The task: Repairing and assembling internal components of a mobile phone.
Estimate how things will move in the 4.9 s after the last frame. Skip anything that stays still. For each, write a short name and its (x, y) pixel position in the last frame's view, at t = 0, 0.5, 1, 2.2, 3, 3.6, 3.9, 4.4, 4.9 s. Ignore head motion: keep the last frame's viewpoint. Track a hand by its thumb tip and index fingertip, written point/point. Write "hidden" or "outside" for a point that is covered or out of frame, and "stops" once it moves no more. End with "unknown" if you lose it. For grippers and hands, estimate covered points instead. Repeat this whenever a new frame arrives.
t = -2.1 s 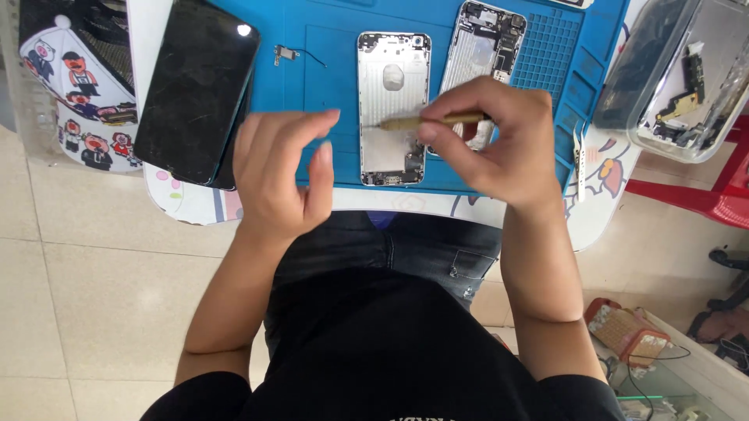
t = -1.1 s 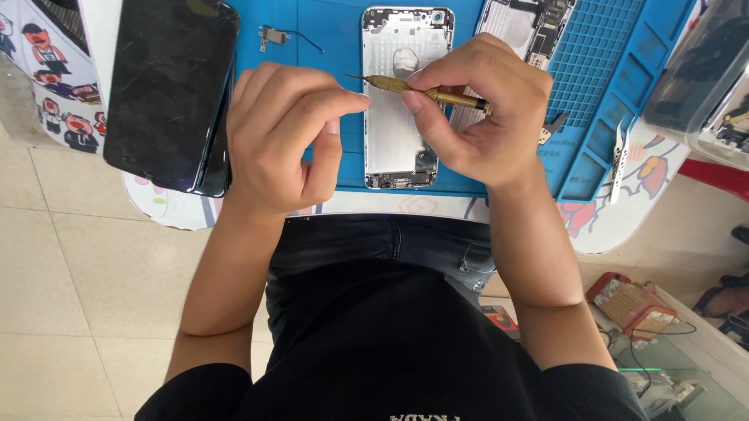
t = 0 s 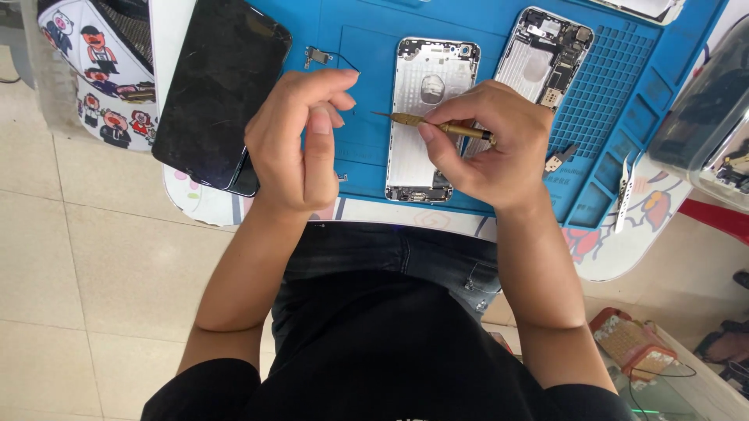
gold precision screwdriver: (435, 125) (456, 106) (459, 124) stops
left hand: (321, 103)/(346, 75) (356, 114)/(359, 75) (392, 121)/(376, 101) (393, 117)/(380, 105) (393, 121)/(380, 109) (396, 121)/(380, 101) (393, 121)/(380, 107) (394, 121)/(378, 104) (389, 119)/(373, 107)
right hand: (425, 124)/(436, 118) (444, 108)/(456, 101) (450, 123)/(460, 117) (459, 122)/(467, 117) stops

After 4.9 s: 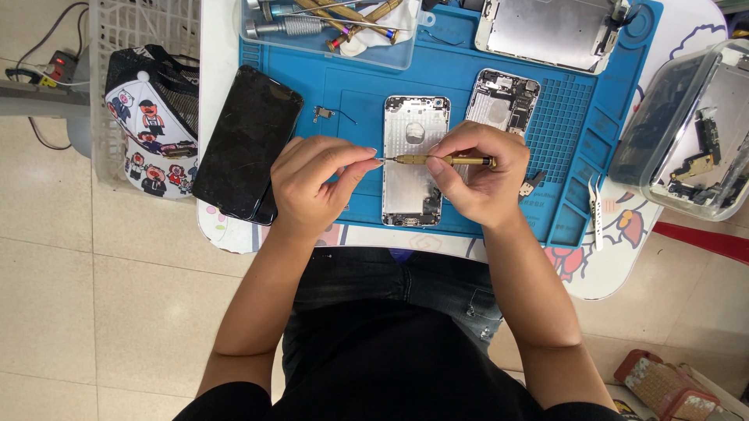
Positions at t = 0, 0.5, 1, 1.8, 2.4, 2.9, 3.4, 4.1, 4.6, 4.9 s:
gold precision screwdriver: (439, 160) (439, 161) (438, 158) (437, 161) (478, 195) (449, 229) (444, 249) (440, 250) (438, 251) (447, 249)
left hand: (379, 162)/(365, 154) (380, 164)/(366, 156) (382, 166)/(363, 144) (379, 165)/(365, 153) (371, 176)/(377, 165) (385, 182)/(390, 179) stops
right hand: (433, 160)/(441, 156) (432, 161)/(440, 157) (433, 158)/(441, 154) (432, 162)/(439, 158) (469, 201)/(477, 193) (430, 223)/(434, 217) (423, 236)/(421, 228) (419, 238)/(420, 230) (418, 238)/(418, 231) (425, 237)/(426, 228)

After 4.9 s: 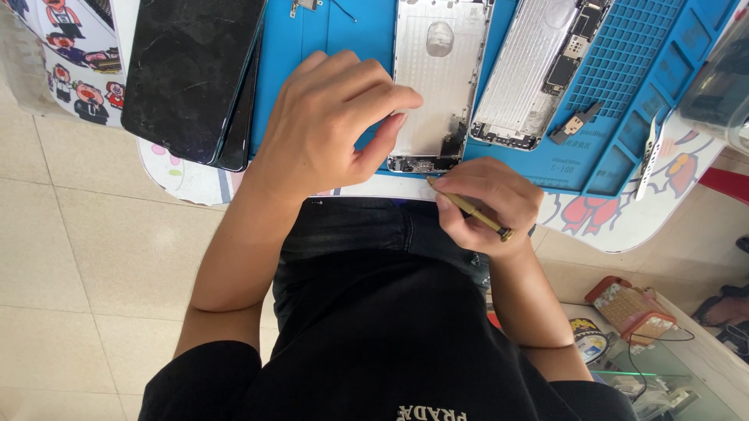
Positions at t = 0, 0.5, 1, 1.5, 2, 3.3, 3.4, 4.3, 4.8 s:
gold precision screwdriver: (468, 207) (484, 194) (481, 194) (483, 196) (481, 195) (474, 197) (474, 198) (476, 197) (488, 194)
left hand: (391, 118)/(406, 109) (417, 182)/(415, 153) (424, 168)/(416, 157) (423, 166)/(413, 160) (421, 163)/(408, 157) (416, 157)/(396, 161) (415, 156)/(396, 160) (415, 161)/(402, 157) (398, 152)/(407, 144)
right hand: (440, 189)/(445, 181) (459, 183)/(464, 173) (455, 183)/(462, 174) (455, 183)/(461, 173) (452, 183)/(459, 173) (446, 183)/(453, 173) (446, 183)/(453, 173) (446, 183)/(451, 172) (453, 181)/(459, 173)

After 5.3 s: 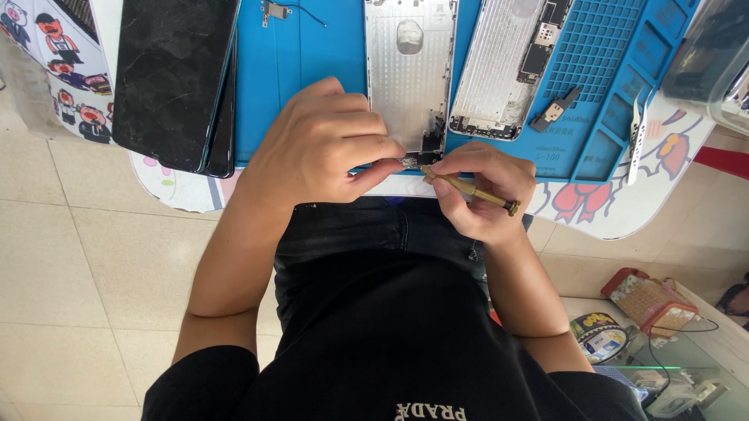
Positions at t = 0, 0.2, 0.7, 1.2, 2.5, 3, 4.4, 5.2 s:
gold precision screwdriver: (469, 188) (468, 190) (466, 190) (466, 190) (481, 173) (497, 180) (471, 152) (473, 149)
left hand: (403, 170)/(390, 159) (402, 165)/(388, 160) (402, 163)/(388, 160) (400, 167)/(392, 157) (382, 126)/(395, 123) (383, 130)/(395, 127) (407, 166)/(397, 134) (401, 149)/(390, 144)
right hand: (438, 178)/(444, 167) (436, 178)/(443, 169) (435, 179)/(441, 169) (435, 179)/(441, 168) (453, 146)/(454, 140) (462, 151)/(466, 146) (441, 151)/(442, 142) (441, 149)/(444, 140)

